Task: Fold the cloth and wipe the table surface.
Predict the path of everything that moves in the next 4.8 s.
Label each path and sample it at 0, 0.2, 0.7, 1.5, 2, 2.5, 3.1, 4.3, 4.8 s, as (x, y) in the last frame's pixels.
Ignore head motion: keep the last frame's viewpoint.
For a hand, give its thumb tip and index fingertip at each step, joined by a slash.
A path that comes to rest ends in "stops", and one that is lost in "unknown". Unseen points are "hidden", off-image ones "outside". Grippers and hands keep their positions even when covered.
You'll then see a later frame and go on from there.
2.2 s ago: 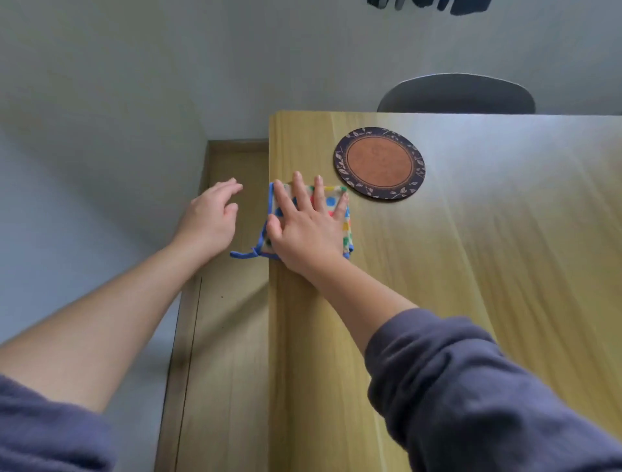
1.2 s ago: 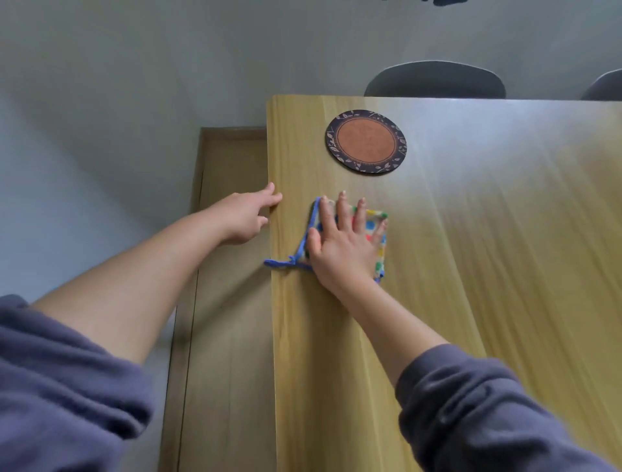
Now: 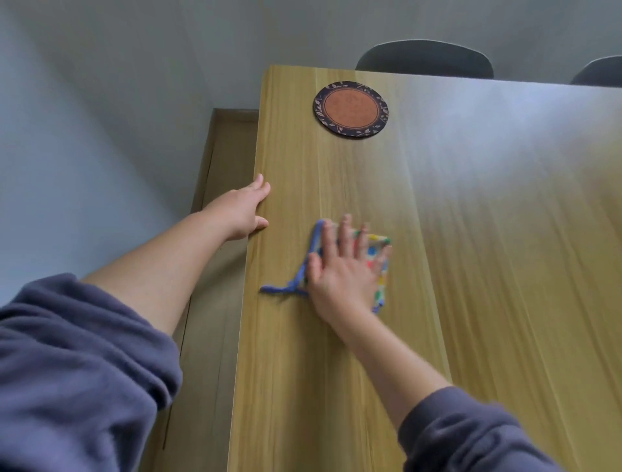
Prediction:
polka-dot cloth with blue trim: (346, 265) (276, 292) (415, 282) (295, 346) (468, 369) (277, 410) (440, 394) (508, 464) (312, 464)
left hand: (266, 220)/(268, 177) (264, 220)/(267, 178) (265, 219)/(267, 177) (277, 250)/(276, 207) (266, 335)/(277, 264) (263, 331)/(277, 264) (262, 333)/(277, 264) (266, 330)/(254, 268) (219, 378)/(215, 344)
right hand: (317, 249)/(332, 215) (240, 291)/(246, 252) (382, 275)/(387, 241) (257, 354)/(257, 308) (436, 358)/(447, 316) (232, 420)/(241, 363) (403, 389)/(410, 339) (468, 453)/(477, 397) outside/(275, 407)

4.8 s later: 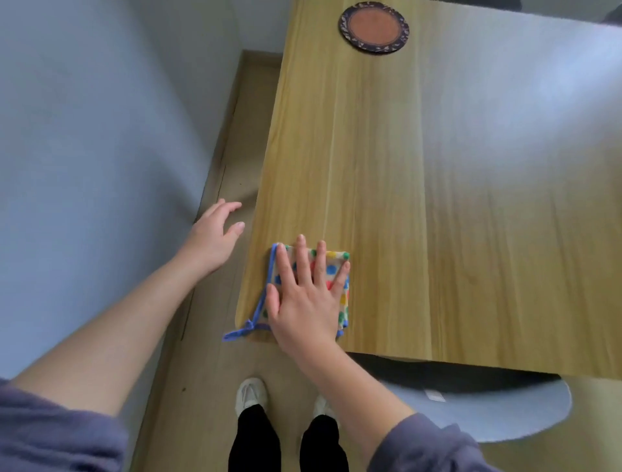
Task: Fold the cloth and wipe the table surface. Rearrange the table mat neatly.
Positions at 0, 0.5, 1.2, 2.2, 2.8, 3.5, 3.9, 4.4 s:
polka-dot cloth with blue trim: (306, 289) (278, 288) (278, 288) (278, 288) (278, 288) (278, 288) (278, 288) hidden
round brown mat with dark leaf-patterned rim: (374, 27) (374, 27) (374, 27) (398, 110) (540, 172) (555, 151) (524, 172) (524, 172)
left hand: (240, 221)/(238, 201) (248, 207)/(249, 189) (343, 41)/(329, 16) (366, 101)/(383, 94) (533, 161)/(536, 149) (606, 142)/(555, 122) outside outside
right hand: (271, 282)/(282, 245) (285, 260)/(293, 221) (384, 63)/(390, 38) (438, 108)/(447, 98) outside outside outside outside

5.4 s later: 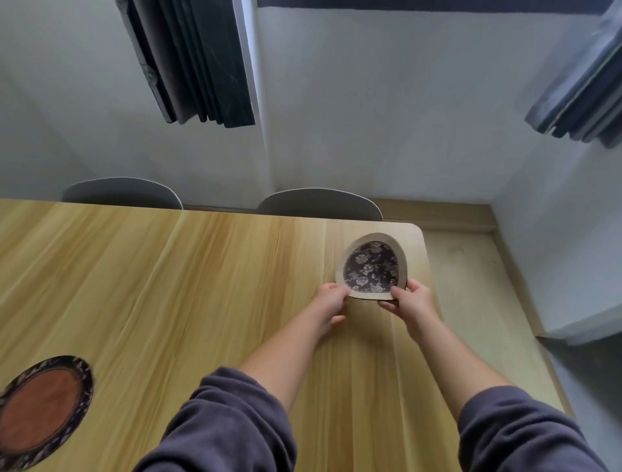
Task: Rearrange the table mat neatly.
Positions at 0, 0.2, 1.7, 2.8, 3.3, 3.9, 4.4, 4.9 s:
round brown mat with dark leaf-patterned rim: (39, 411) (39, 411) (68, 379) (82, 349) (82, 349) (82, 350) (97, 351) (95, 351)
round dark floral mat with beige rim: (371, 267) (327, 279) (190, 399) (194, 402) (181, 375) (173, 356) (175, 356) (168, 360)
left hand: (351, 290)/(346, 287) (293, 302)/(292, 298) (29, 351)/(37, 347) (188, 359)/(197, 333) (185, 326)/(186, 325) (126, 310)/(128, 296) (113, 321)/(115, 309) (128, 332)/(125, 304)
right hand: (391, 292)/(388, 279) (349, 310)/(344, 297) (108, 359)/(111, 357) (226, 358)/(244, 350) (222, 328)/(226, 329) (215, 309)/(214, 307) (209, 309)/(216, 312) (187, 323)/(203, 299)

